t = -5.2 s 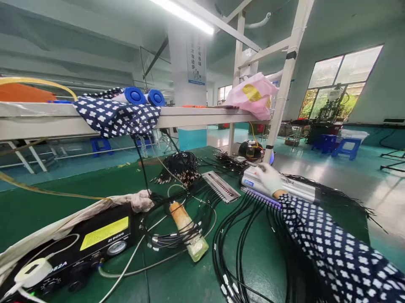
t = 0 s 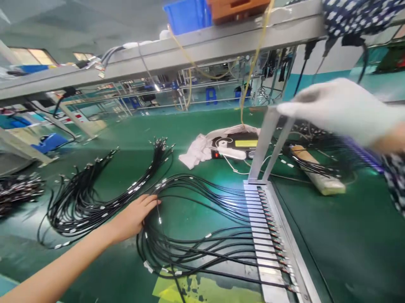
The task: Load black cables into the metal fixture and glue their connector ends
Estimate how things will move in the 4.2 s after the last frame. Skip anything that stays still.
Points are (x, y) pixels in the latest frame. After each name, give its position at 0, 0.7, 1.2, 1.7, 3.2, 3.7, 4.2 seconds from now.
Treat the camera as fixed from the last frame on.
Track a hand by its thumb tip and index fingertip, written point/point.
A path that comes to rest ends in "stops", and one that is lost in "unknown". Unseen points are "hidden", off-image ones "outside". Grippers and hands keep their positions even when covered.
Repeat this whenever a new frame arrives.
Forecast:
slotted metal fixture with hinged lid: (272, 236) (267, 231) (268, 224) stops
single black cable: hidden outside (68, 267) (140, 234) (128, 204) hidden hidden
left hand: (134, 217)/(159, 203) (136, 289)/(134, 299) (69, 214)/(92, 209) (127, 215)/(141, 202) (134, 190)/(124, 202) unknown
right hand: (284, 105)/(296, 117) (261, 133)/(262, 132) (306, 171)/(303, 163) (282, 210)/(280, 207) (274, 213)/(270, 200) (274, 213)/(270, 201) (249, 217)/(245, 201)

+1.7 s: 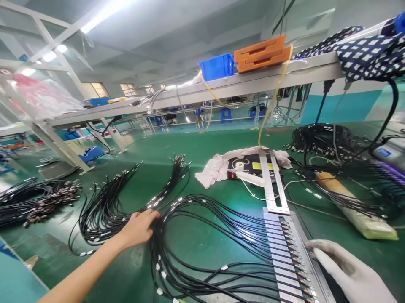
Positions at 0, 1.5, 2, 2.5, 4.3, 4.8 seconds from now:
single black cable: (154, 252) (148, 219) hidden hidden hidden hidden
left hand: (145, 230)/(157, 218) (155, 205)/(145, 216) unknown
right hand: (313, 252)/(309, 248) (303, 254)/(295, 236) (302, 254)/(295, 237) (272, 254)/(266, 233) unknown

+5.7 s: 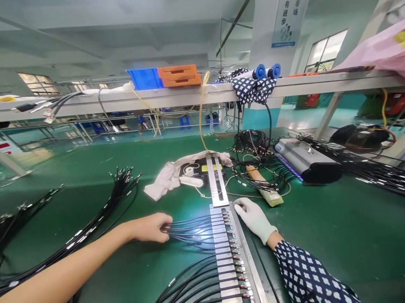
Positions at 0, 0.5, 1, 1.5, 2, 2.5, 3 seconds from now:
bunch of black cables with white labels: (177, 240) (175, 240) (162, 226) (171, 240) (171, 233) stops
left hand: (166, 240)/(163, 234) (180, 228)/(168, 245) (168, 221)/(161, 236) (176, 228)/(179, 226) (178, 227)/(174, 231) (173, 222)/(172, 230) (177, 225)/(181, 223)

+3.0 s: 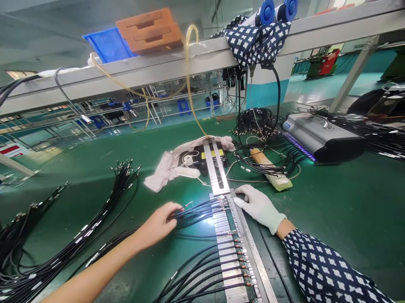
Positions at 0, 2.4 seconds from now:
bunch of black cables with white labels: (177, 221) (156, 234)
left hand: (178, 217)/(182, 214) (155, 255)/(154, 243)

